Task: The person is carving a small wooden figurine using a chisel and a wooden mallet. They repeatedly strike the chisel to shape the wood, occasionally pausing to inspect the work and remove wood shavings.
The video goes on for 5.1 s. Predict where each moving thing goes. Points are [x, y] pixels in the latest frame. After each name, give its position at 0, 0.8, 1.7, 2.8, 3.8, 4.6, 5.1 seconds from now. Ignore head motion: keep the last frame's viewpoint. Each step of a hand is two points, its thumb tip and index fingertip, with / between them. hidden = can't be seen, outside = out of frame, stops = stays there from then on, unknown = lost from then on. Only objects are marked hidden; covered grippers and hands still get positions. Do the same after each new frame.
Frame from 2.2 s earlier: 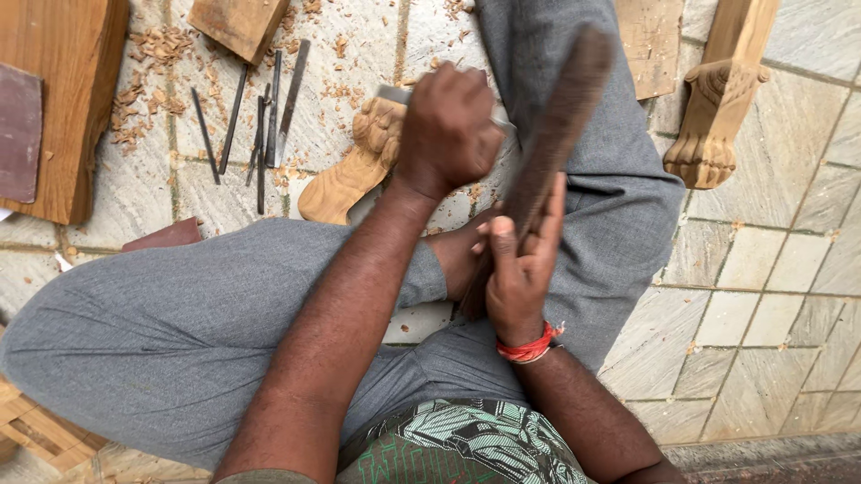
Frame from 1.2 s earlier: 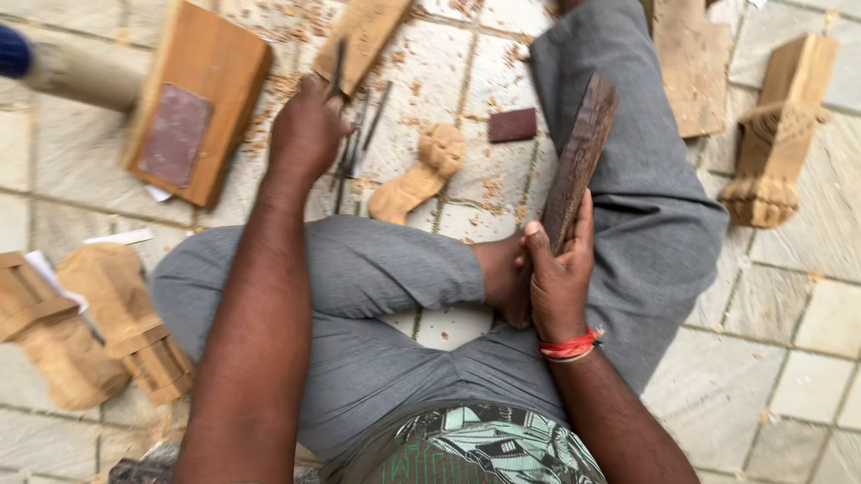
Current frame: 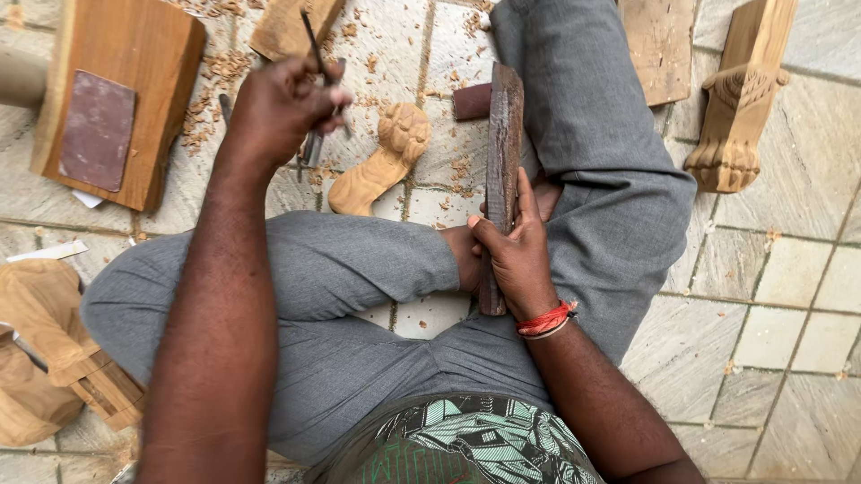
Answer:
dark wooden mallet stick: [502, 186] [500, 173] [523, 93] [535, 88] [531, 83] [522, 86] [520, 87]
thin dark steel chisel: [323, 67] [415, 80] [437, 75] [427, 72] stops
left hand: [337, 96]/[331, 77] [429, 66]/[434, 55] [429, 83]/[436, 66] [422, 80]/[417, 73] [415, 81]/[409, 77] [406, 83]/[400, 81] [416, 85]/[410, 76]
right hand: [473, 221]/[521, 170] [472, 216]/[517, 166] [514, 134]/[546, 49] [517, 122]/[535, 40] [508, 112]/[531, 36] [504, 115]/[516, 41] [505, 126]/[525, 47]

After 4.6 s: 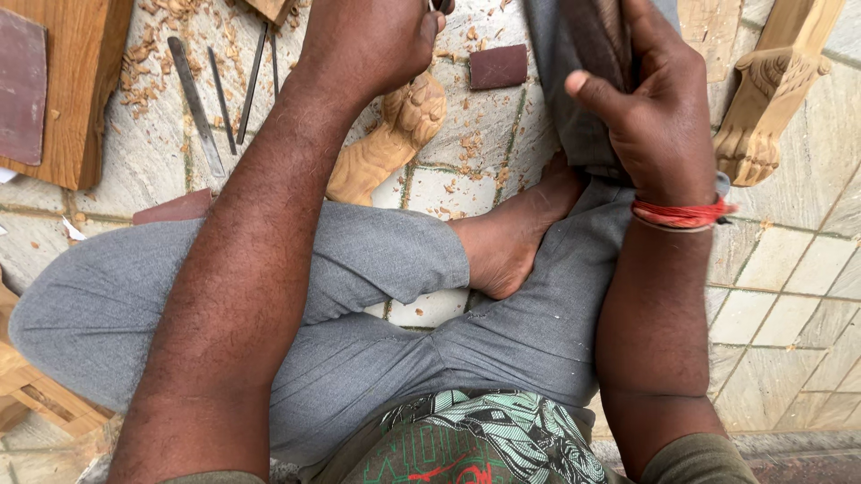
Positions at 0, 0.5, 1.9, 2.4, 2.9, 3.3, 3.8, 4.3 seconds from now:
dark wooden mallet stick: [596, 47] [588, 46] [592, 91] [594, 94] [581, 77] [574, 41] outside outside
small carved wooden paw figurine: [387, 142] [387, 142] [387, 142] [387, 142] [387, 142] [387, 142] [387, 142] [405, 105]
thin dark steel chisel: [444, 7] [451, 6] [492, 19] [408, 24] outside [336, 67] [355, 50] [355, 50]
left hand: [428, 13]/[421, 9] [442, 19]/[435, 5] [459, 41]/[467, 27] outside/[415, 7] [324, 27]/[321, 13] [334, 88]/[320, 95] [393, 130]/[368, 93] [406, 152]/[371, 112]
right hand: [563, 84]/outside [559, 97]/outside [573, 157]/[620, 68] [573, 145]/[616, 64] [547, 127]/[598, 51] [537, 83]/[588, 25] [537, 14]/outside [509, 39]/[516, 28]

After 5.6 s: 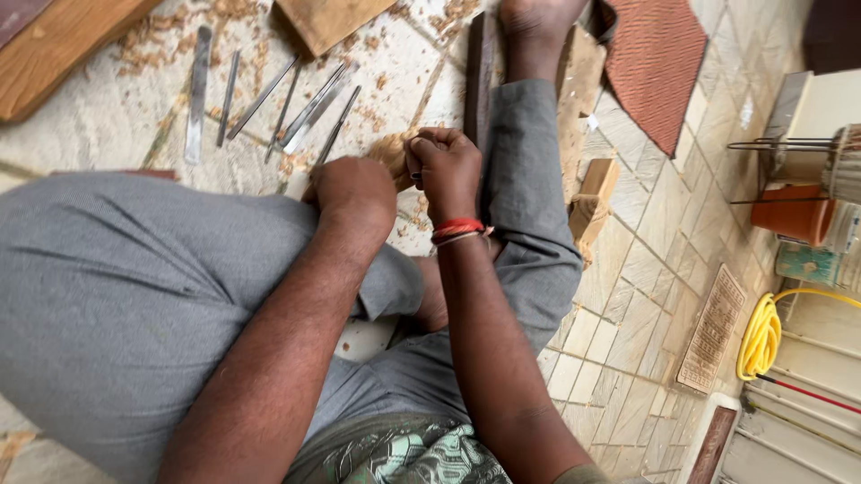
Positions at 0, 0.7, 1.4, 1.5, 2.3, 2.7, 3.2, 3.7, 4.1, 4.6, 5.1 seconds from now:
dark wooden mallet stick: [479, 108] [479, 108] [479, 108] [479, 108] [479, 108] [479, 108] [479, 108] [479, 108] [479, 108] [478, 96] [514, 124]
small carved wooden paw figurine: [387, 164] [394, 160] [396, 157] [397, 159] [404, 158] [408, 161] [398, 155] [332, 180] stops
small folded maroon sandpaper: [416, 164] [438, 135] [446, 111] [415, 119] [412, 115] [411, 119] [440, 144] [412, 189] stops
short thin steel chisel: [227, 98] [227, 98] [227, 98] [227, 98] [227, 98] [227, 98] [227, 98] [227, 98] [222, 62] [380, 100] [389, 143]
left hand: [370, 198]/[355, 199] [369, 206]/[347, 197] [363, 191]/[348, 175] [363, 185]/[354, 174] [365, 190]/[351, 176] [365, 190]/[355, 177] [357, 183]/[349, 173] [193, 13]/[186, 27] [205, 63]/[164, 53] [342, 106]/[320, 76] [358, 131]/[353, 114]
right hand: [417, 136]/[419, 133] [442, 129]/[448, 111] [436, 110]/[435, 104] [424, 119]/[422, 111] [410, 117]/[412, 113] [405, 120]/[406, 114] [440, 122]/[436, 136] [453, 165]/[459, 144] [463, 159]/[469, 141] [445, 152]/[473, 117] [471, 136]/[475, 117]

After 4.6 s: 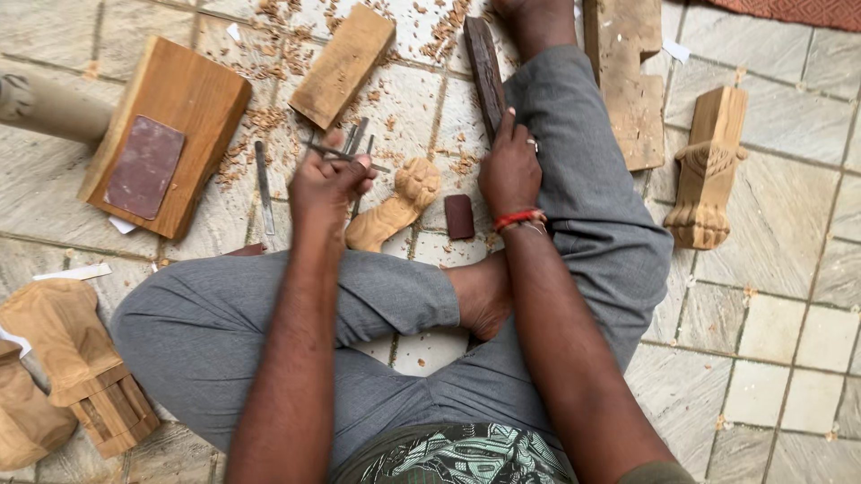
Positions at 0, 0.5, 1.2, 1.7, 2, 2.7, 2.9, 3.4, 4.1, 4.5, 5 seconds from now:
dark wooden mallet stick: [490, 97] [496, 118] [418, 130] [374, 135] [387, 143] [403, 139] [396, 142] [402, 139] stops
short thin steel chisel: [344, 156] [383, 182] hidden hidden hidden hidden hidden hidden hidden hidden hidden
left hand: [359, 162]/[340, 146] [386, 174]/[385, 160] [391, 180]/[408, 187] [389, 178]/[414, 185] [401, 180]/[408, 186] [402, 181]/[406, 184] [401, 180]/[408, 183] [407, 180]/[407, 183] [406, 184]/[402, 185] [405, 185]/[408, 191] [407, 187]/[402, 185]
right hand: [494, 158]/[512, 113] [476, 142]/[490, 119] [415, 149]/[392, 129] [403, 153]/[379, 125] [408, 161]/[379, 136] [418, 147]/[393, 130] stops

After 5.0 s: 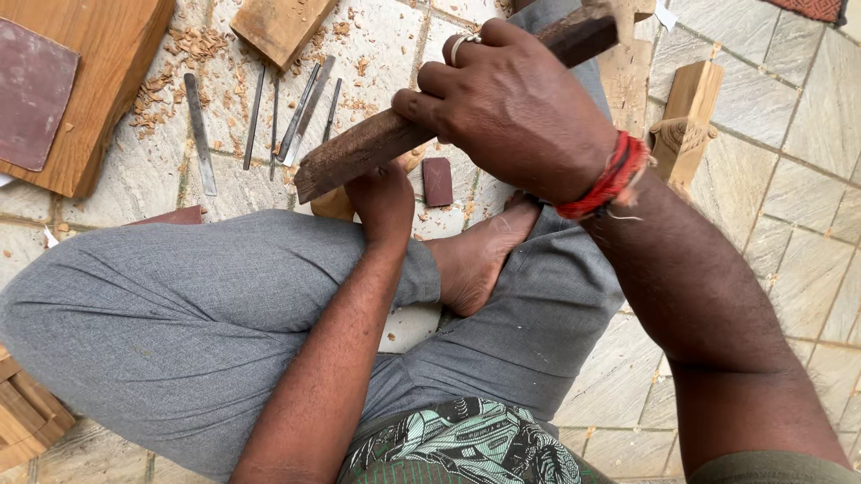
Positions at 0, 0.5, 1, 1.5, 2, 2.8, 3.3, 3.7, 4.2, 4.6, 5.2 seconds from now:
dark wooden mallet stick: [452, 108] [428, 109] [434, 122] [452, 103] [430, 118] [539, 104] [535, 112] [541, 101] [399, 72] [362, 134] [397, 135]
wide flat steel chisel: [199, 133] [199, 133] [199, 133] [199, 133] [199, 133] [199, 133] [288, 120] [355, 111] [367, 143] hidden hidden
left hand: [386, 151]/[378, 147] [380, 140]/[387, 146] [388, 145]/[383, 144] [388, 141]/[383, 144] [381, 155]/[387, 160] [243, 111]/[237, 120] [210, 125]/[167, 107] [356, 100]/[340, 92] [383, 143]/[383, 139] [391, 153]/[397, 163] [399, 149]/[391, 144]
right hand: [432, 110]/[404, 84] [429, 108]/[397, 77] [432, 121]/[396, 90] [435, 116]/[407, 86] [426, 120]/[401, 89] [536, 114]/[524, 112] [527, 123]/[520, 126] [532, 116]/[524, 101] [439, 134]/[443, 54] [387, 141]/[330, 103] [403, 157]/[353, 118]

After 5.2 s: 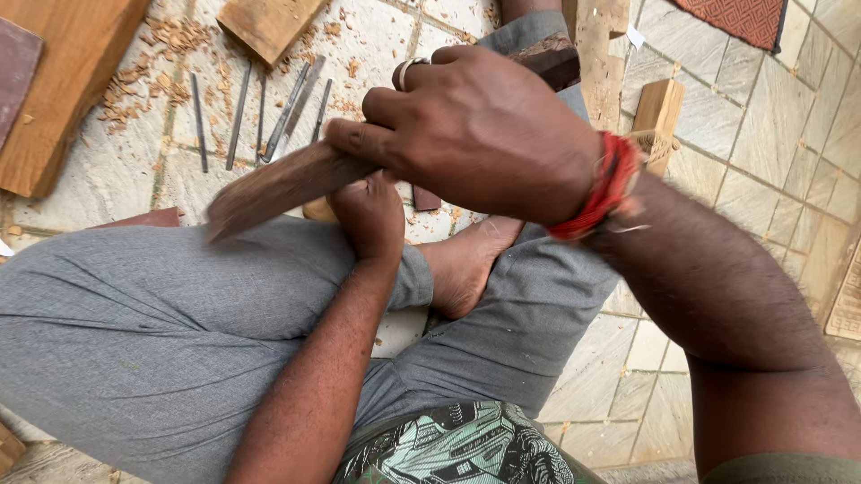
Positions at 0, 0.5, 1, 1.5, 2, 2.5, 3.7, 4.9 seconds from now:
dark wooden mallet stick: [390, 141] [400, 134] [427, 132] [403, 154] [428, 141] [444, 135] [383, 142] [432, 132]
left hand: [381, 157]/[372, 152] [379, 158]/[373, 151] [385, 157]/[378, 154] [383, 155]/[374, 152] [383, 157]/[380, 163] [363, 162]/[366, 168] [360, 159]/[360, 156] [376, 161]/[367, 157]
right hand: [395, 163]/[348, 123] [402, 153]/[355, 113] [410, 146]/[368, 111] [418, 158]/[374, 116] [428, 147]/[390, 115] [457, 158]/[421, 104] [391, 153]/[341, 107] [417, 144]/[381, 105]

